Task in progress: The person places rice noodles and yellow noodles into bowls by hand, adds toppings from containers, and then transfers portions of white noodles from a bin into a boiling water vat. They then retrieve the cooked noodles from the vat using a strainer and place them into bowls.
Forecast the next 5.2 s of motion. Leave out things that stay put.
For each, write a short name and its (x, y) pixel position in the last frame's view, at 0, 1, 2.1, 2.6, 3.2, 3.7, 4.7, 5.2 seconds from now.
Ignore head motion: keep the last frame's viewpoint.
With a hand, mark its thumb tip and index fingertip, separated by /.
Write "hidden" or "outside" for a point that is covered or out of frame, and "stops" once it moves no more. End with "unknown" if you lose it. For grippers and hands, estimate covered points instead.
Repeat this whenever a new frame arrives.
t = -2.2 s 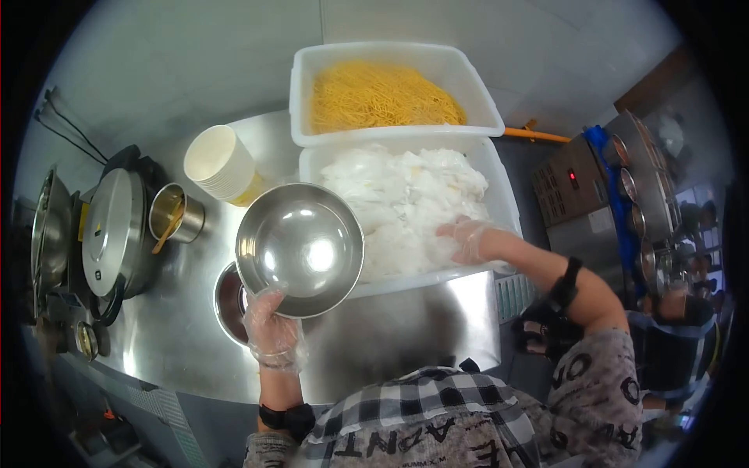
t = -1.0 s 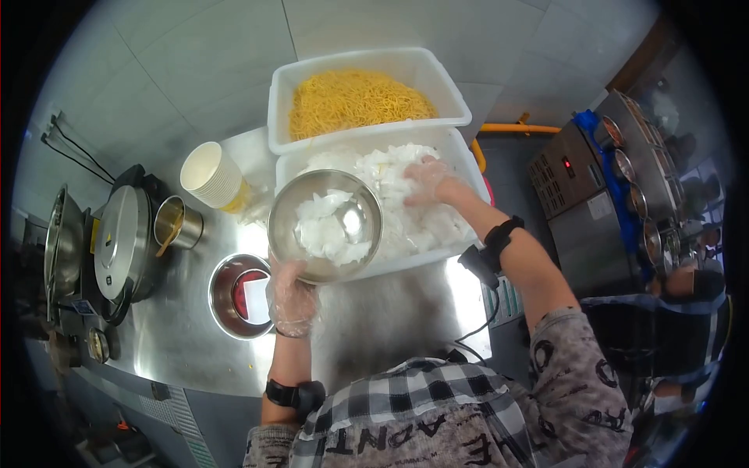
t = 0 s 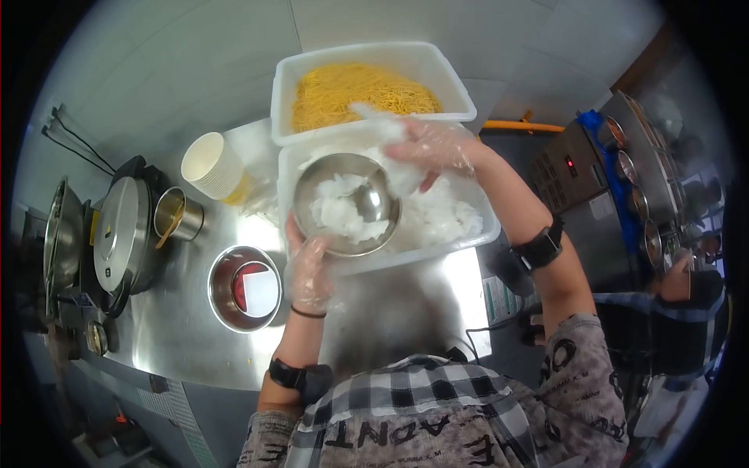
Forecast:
steel bowl: (346, 205) (255, 237) (264, 244) (297, 224) (321, 222) (370, 235) (600, 378) hidden
portion of white rice noodles: (345, 211) (252, 243) (260, 249) (292, 230) (315, 227) (366, 236) (600, 377) hidden
left hand: (325, 242)/(301, 212) (239, 280)/(237, 254) (246, 286)/(239, 267) (276, 265)/(261, 236) (298, 260)/(297, 240) (328, 270)/(320, 229) (443, 302)/(441, 292) unknown
right hand: (386, 152)/(394, 136) (337, 250)/(341, 236) (376, 232)/(384, 219) (386, 124)/(378, 108) (373, 117)/(350, 77) (420, 248)/(414, 214) (589, 396)/(594, 394) unknown

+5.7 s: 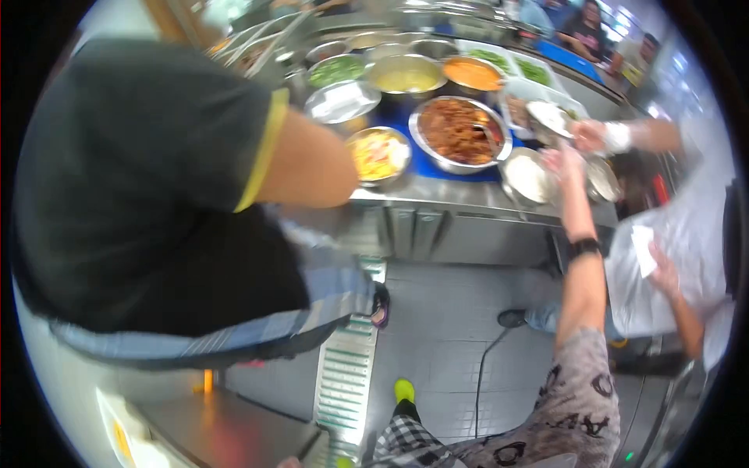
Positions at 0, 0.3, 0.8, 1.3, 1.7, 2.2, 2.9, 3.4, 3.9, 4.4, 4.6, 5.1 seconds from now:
portion of white rice noodles: hidden hidden hidden hidden hidden hidden (120, 439) (112, 459) (127, 467) hidden hidden hidden

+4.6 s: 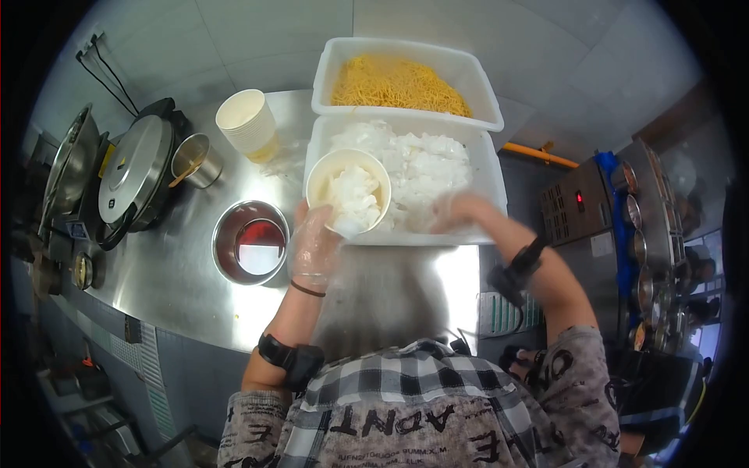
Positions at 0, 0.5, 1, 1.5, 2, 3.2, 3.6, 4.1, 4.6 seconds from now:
yellow paper bowl: (348, 193) (367, 188) (408, 192) (544, 251) (599, 327) (621, 329) (627, 306) (627, 306) hidden
steel bowl of yellow noodles with toppings: hidden hidden hidden (638, 301) (638, 301) (586, 298) (453, 254) (260, 252) hidden
portion of white rice noodles: (355, 198) (374, 191) (412, 193) (560, 250) (606, 328) (625, 330) (633, 308) hidden hidden
left hand: (330, 207)/(324, 191) (349, 198)/(330, 186) (380, 204)/(368, 178) (467, 257)/(465, 233) (305, 283)/(296, 251) (548, 284)/(552, 276) (404, 259)/(409, 244) (249, 265)/(256, 251) (312, 341)/(321, 317)
right hand: (434, 217)/(438, 201) (454, 160)/(454, 155) (453, 180)/(450, 169) (534, 282)/(529, 281) (593, 342)/(595, 338) (614, 343)/(613, 341) (603, 323)/(598, 317) (432, 400)/(431, 400) outside

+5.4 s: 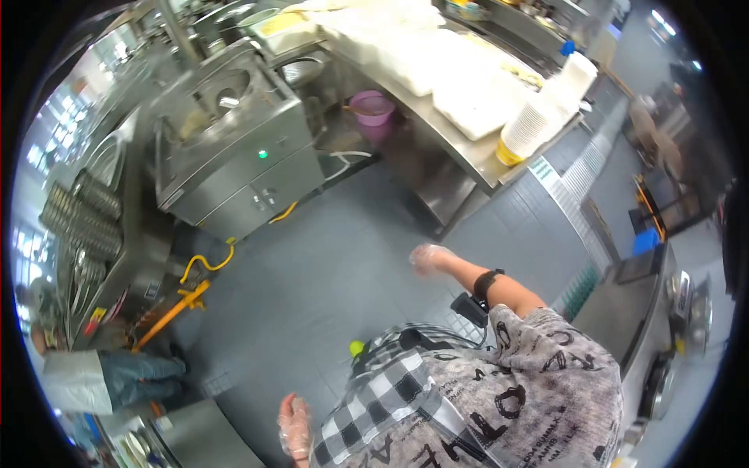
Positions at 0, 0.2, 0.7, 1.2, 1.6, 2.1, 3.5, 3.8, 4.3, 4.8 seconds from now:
steel bowl: hidden hidden (71, 267) (72, 253) (71, 258) (61, 303) outside hidden hidden hidden
left hand: (300, 403)/(296, 396) (255, 369)/(252, 360) (99, 291)/(98, 293) (84, 249)/(86, 256) (72, 256)/(74, 261) (92, 315)/(89, 315) outside outside unknown
right hand: (411, 263)/(415, 268) (447, 297)/(451, 298) (355, 267)/(353, 274) (286, 263)/(285, 265) (228, 226)/(228, 228) (132, 255)/(137, 262) unknown

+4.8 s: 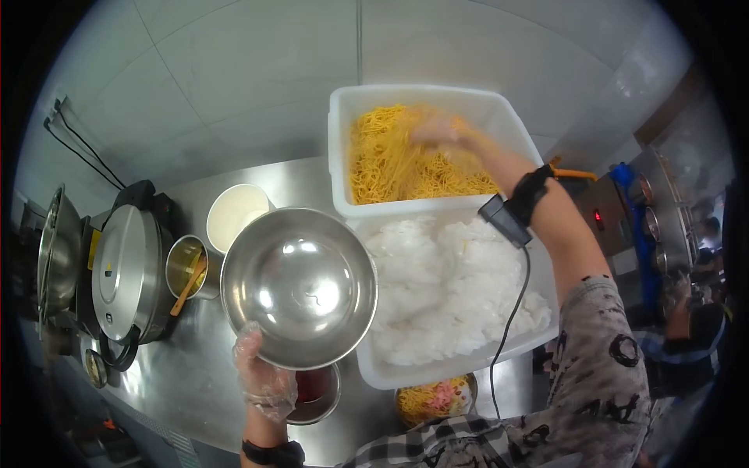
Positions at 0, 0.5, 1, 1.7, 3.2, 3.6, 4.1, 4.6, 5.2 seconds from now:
steel bowl: (300, 288) (297, 285) (327, 206) (429, 117) (458, 157) (611, 302) (613, 450) (622, 455) (634, 451)
handful of yellow noodles: (412, 143) (433, 157) (469, 117) (458, 65) (459, 153) (612, 299) (613, 451) (622, 455) (642, 453)
left hand: (254, 332)/(264, 311) (250, 327)/(262, 304) (279, 240)/(295, 223) (407, 130)/(401, 127) (435, 169)/(423, 160) (600, 337)/(596, 308) (604, 449)/(607, 443) (621, 452)/(621, 445) (635, 445)/(636, 442)
right hand: (414, 143)/(400, 127) (454, 181)/(436, 146) (479, 101)/(473, 91) (463, 23)/(455, 23) (588, 11)/(589, 25) (611, 336)/(584, 325) (634, 440)/(633, 432) outside/(643, 460) unknown

